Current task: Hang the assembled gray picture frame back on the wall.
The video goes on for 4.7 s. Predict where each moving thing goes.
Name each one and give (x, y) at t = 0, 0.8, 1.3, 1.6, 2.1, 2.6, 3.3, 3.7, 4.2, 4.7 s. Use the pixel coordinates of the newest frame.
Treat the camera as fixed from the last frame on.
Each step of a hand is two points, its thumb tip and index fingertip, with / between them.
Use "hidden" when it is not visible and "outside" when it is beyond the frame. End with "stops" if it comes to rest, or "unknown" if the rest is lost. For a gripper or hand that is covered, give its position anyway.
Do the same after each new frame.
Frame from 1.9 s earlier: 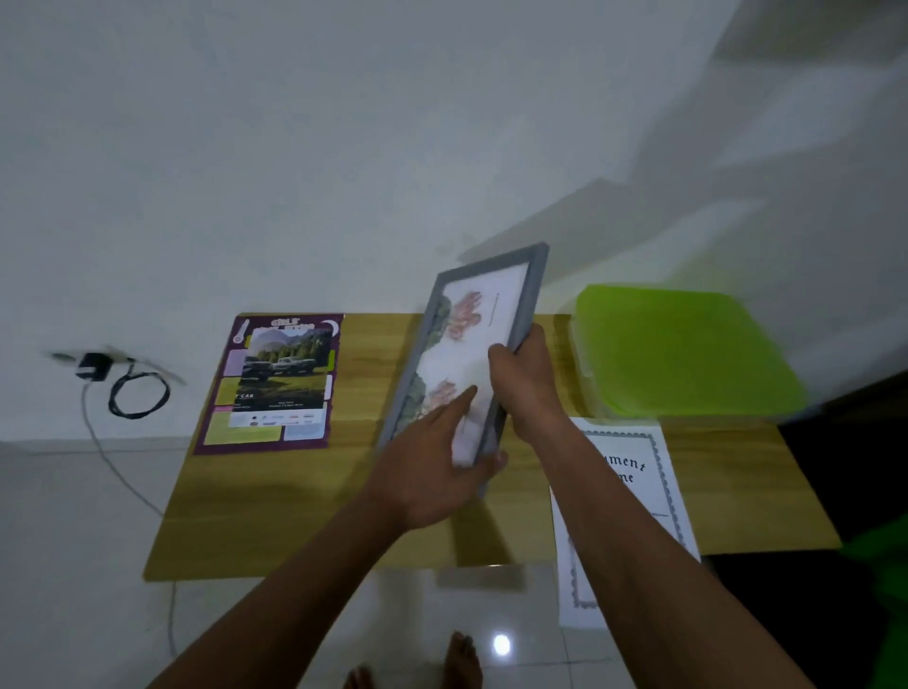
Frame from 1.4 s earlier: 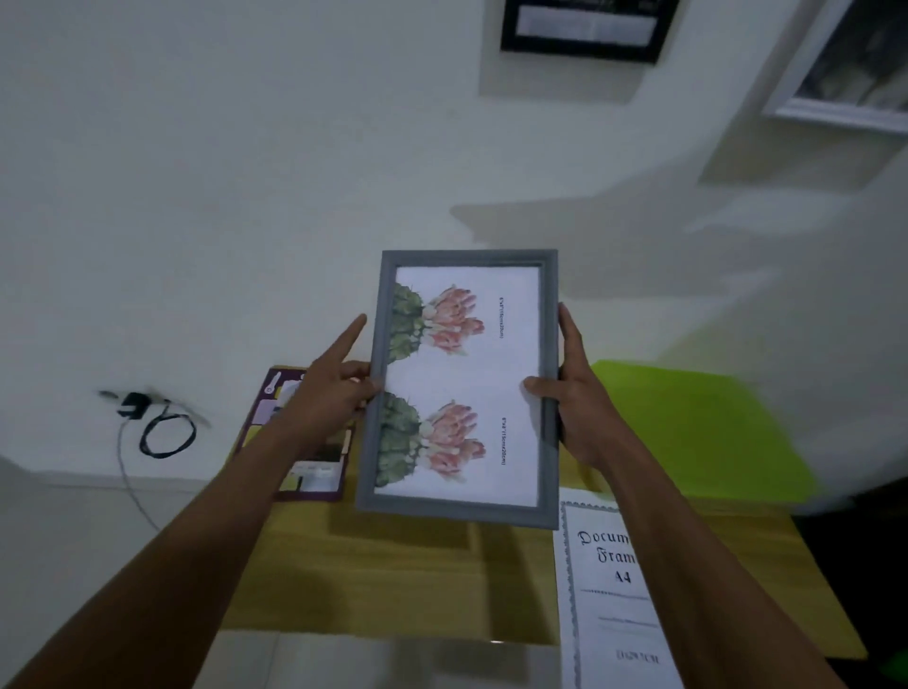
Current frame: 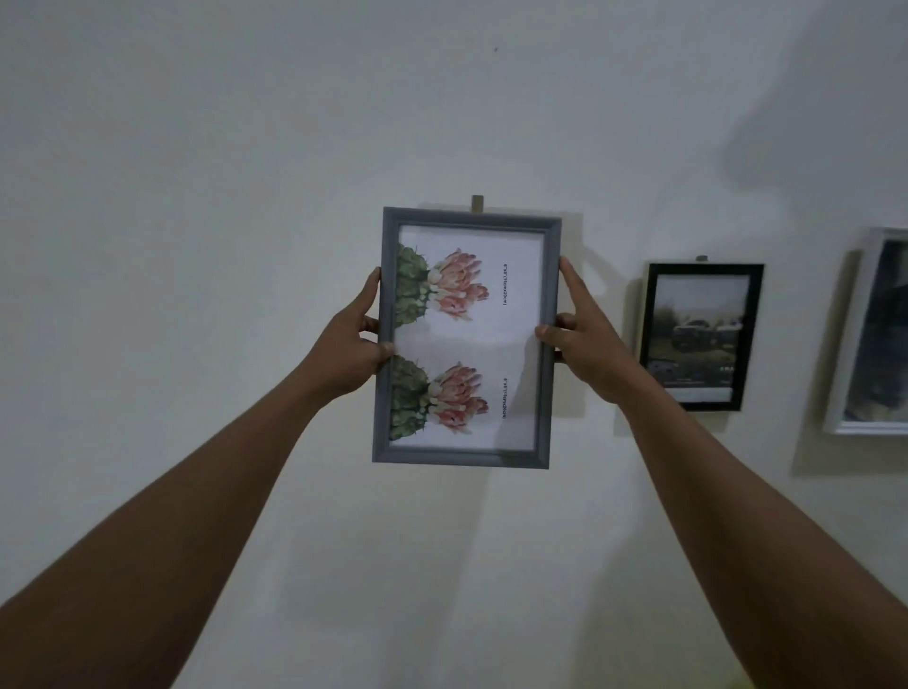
left hand: (394, 345)/(382, 264) (407, 335)/(394, 266) (403, 332)/(391, 265) (405, 334)/(388, 267) (412, 323)/(388, 267) (409, 326)/(386, 272) (411, 328)/(391, 271) (415, 325)/(394, 269) (418, 332)/(394, 273) (423, 337)/(392, 271)
right hand: (538, 326)/(558, 258) (534, 315)/(556, 254) (533, 317)/(555, 257) (533, 316)/(556, 258) (534, 319)/(562, 265) (536, 316)/(563, 263) (516, 328)/(559, 274) (522, 327)/(560, 273) stops

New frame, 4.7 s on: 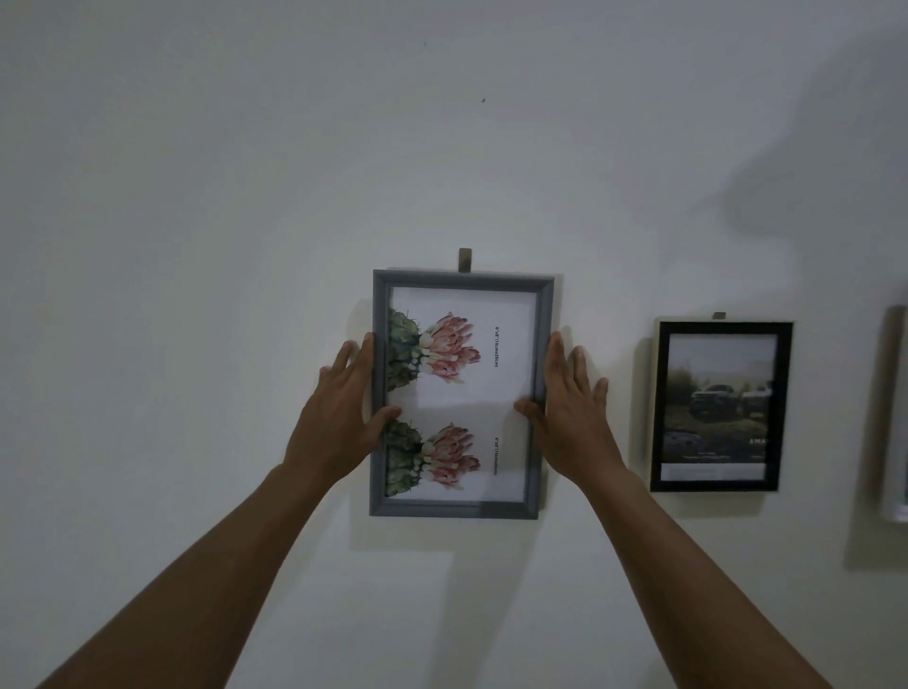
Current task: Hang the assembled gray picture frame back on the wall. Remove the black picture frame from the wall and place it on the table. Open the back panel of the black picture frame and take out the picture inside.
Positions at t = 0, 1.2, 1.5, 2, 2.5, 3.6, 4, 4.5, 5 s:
black picture frame: (721, 406) (721, 406) (730, 407) (721, 403) (730, 407) outside outside outside outside
truck picture with pale sky: (721, 406) (721, 406) (730, 407) (721, 403) (730, 407) outside outside hidden hidden
left hand: (401, 407)/(367, 332) (668, 439)/(642, 398) (679, 439)/(649, 384) (672, 441)/(660, 385) (664, 443)/(671, 371) outside outside outside outside
right hand: (518, 396)/(560, 337) (785, 428)/(812, 382) (794, 433)/(817, 384) (781, 429)/(791, 381) (776, 435)/(810, 364) outside outside outside outside

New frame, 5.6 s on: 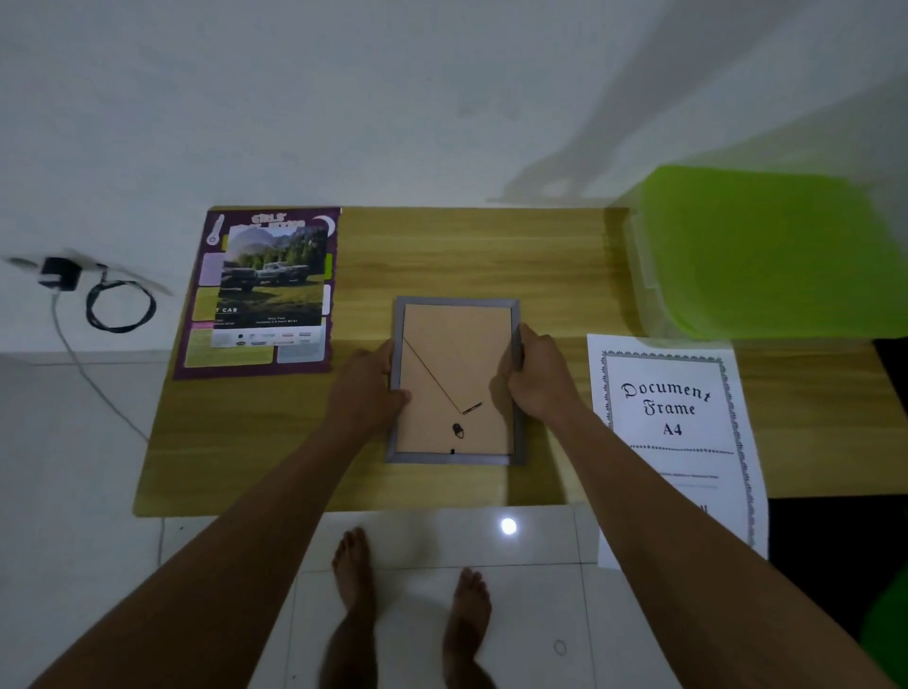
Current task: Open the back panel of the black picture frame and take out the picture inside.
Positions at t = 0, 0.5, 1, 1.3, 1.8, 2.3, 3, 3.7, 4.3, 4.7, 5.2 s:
black picture frame: (455, 379) (452, 374) (461, 369) (460, 368) (460, 368) (461, 367) (460, 368) (459, 364) (450, 362) stops
brown frame back panel: (455, 378) (458, 371) (458, 371) (458, 371) (461, 370) (462, 369) (459, 370) (456, 356) (560, 271) stops
left hand: (410, 391)/(397, 335) (426, 445)/(387, 364) (430, 452)/(395, 359) (430, 453)/(393, 358) (430, 453)/(395, 358) (430, 450)/(394, 358) (430, 451)/(394, 358) (429, 448)/(392, 355) (429, 436)/(384, 353) (427, 435)/(386, 350) (424, 437)/(391, 348)
right hand: (518, 373)/(512, 356) (485, 395)/(493, 356) (492, 390)/(499, 348) (492, 389)/(492, 352) (477, 449)/(467, 430) (474, 447)/(460, 433) (465, 405)/(476, 373) (453, 362)/(473, 344) (547, 284)/(569, 275) (562, 294)/(568, 284) (460, 375)/(491, 325)

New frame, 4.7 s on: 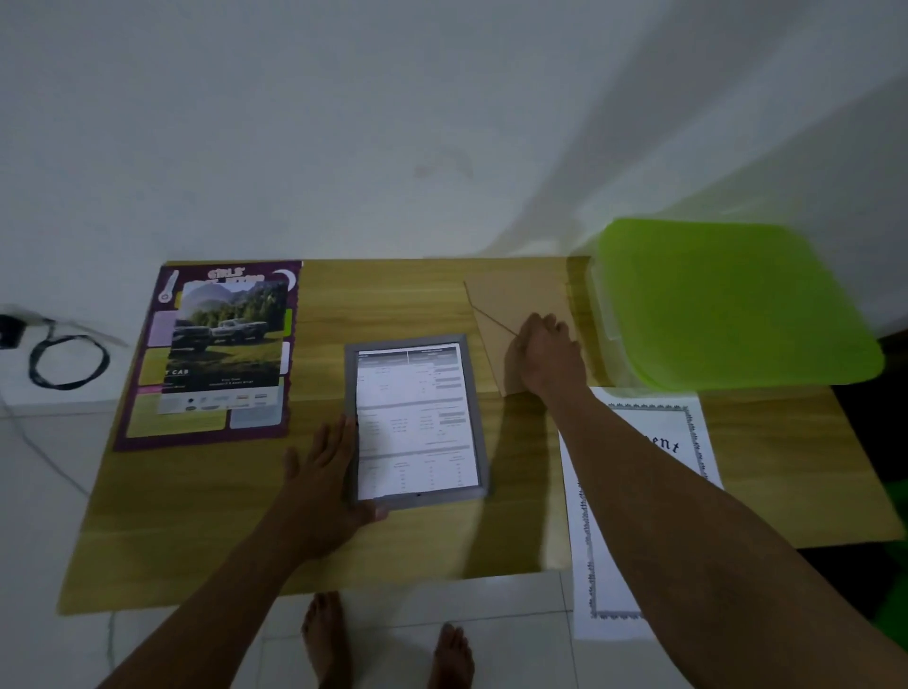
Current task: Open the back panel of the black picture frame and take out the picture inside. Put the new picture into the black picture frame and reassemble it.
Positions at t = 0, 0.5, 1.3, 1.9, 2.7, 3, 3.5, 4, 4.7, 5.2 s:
truck picture with pale sky: (416, 420) (410, 420) (398, 420) (422, 387) (603, 474) (606, 475) (614, 478) (633, 476) stops
left hand: (389, 503)/(345, 412) (386, 505)/(350, 410) (380, 464)/(358, 416) (425, 444)/(417, 403) (584, 495)/(573, 423) (592, 487)/(574, 428) (579, 473)/(573, 437) (300, 419)/(285, 403) (195, 382)/(181, 363) (196, 381)/(178, 347)
right hand: (527, 345)/(533, 335) (424, 436)/(456, 380) (421, 434)/(433, 383) (436, 359)/(422, 359) (651, 471)/(665, 430) (666, 477)/(666, 446) (644, 472)/(641, 449) (376, 386)/(389, 359) (238, 364)/(274, 346) (249, 368)/(262, 336)

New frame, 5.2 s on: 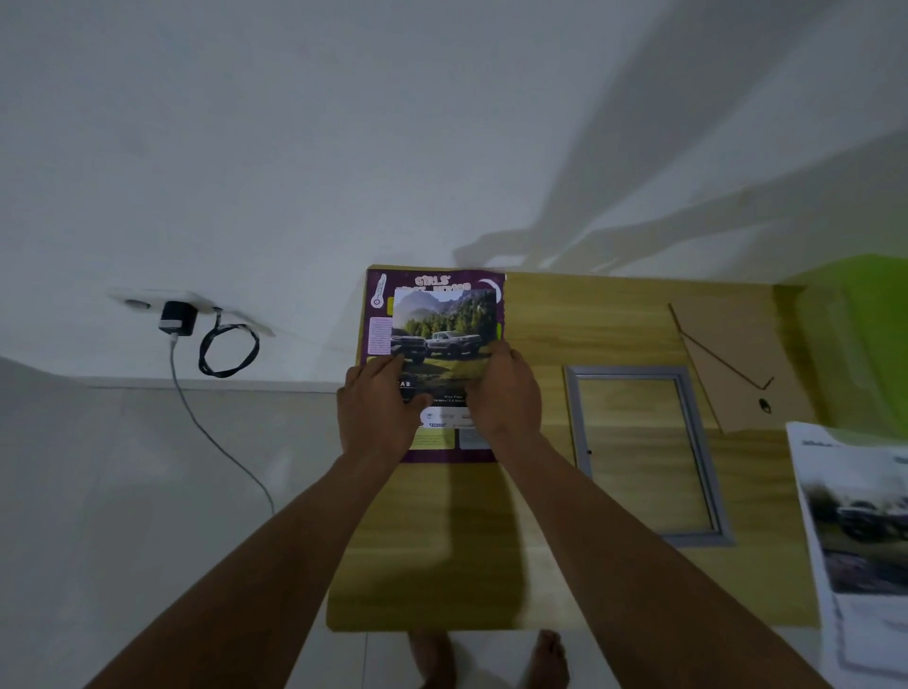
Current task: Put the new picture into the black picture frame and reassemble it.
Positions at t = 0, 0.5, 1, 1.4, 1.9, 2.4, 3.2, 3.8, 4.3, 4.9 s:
brown frame back panel: (741, 364) (741, 364) (741, 364) (741, 364) (741, 364) (741, 364) (741, 364) (741, 364) (741, 364) (749, 347)
truck picture with mountains: (443, 355) (441, 348) (463, 341) (605, 376) (682, 459) (652, 444) (656, 450) (656, 451) (665, 453) (621, 456)
left hand: (429, 397)/(406, 359) (429, 391)/(397, 350) (436, 364)/(432, 328) (646, 452)/(620, 405) (644, 456)/(635, 403) (618, 445)/(599, 397) (637, 476)/(607, 408) (632, 480)/(605, 412) (629, 484)/(605, 406) (636, 543)/(602, 412)
right hand: (476, 386)/(487, 353) (494, 357)/(492, 346) (532, 338)/(545, 325) (654, 364)/(640, 358) (715, 433)/(729, 403) (690, 438)/(705, 386) (665, 471)/(669, 412) (668, 473)/(667, 424) (703, 405)/(714, 372) (733, 346)/(756, 336)

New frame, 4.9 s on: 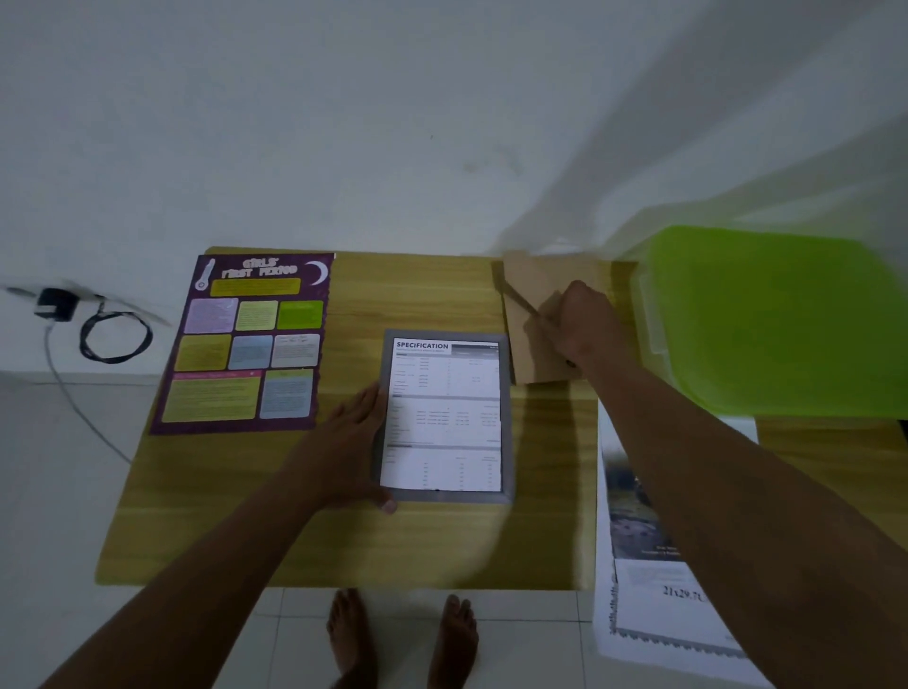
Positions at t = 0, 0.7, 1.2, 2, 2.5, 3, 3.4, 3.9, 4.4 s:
brown frame back panel: (559, 317) (458, 390) (446, 414) stops
left hand: (403, 503)/(386, 376) (406, 507)/(383, 380) (398, 502)/(381, 380) (399, 499)/(379, 380) (399, 501)/(379, 380) (400, 502)/(381, 380) (400, 505)/(380, 381) (400, 503)/(381, 381) (413, 453)/(382, 396)
right hand: (541, 316)/(568, 307) (445, 386)/(474, 380) (430, 409)/(461, 397) (427, 415)/(437, 381) (427, 414)/(435, 381) (436, 480)/(443, 410) (437, 476)/(443, 412) (436, 481)/(443, 410) (476, 444)/(504, 397)

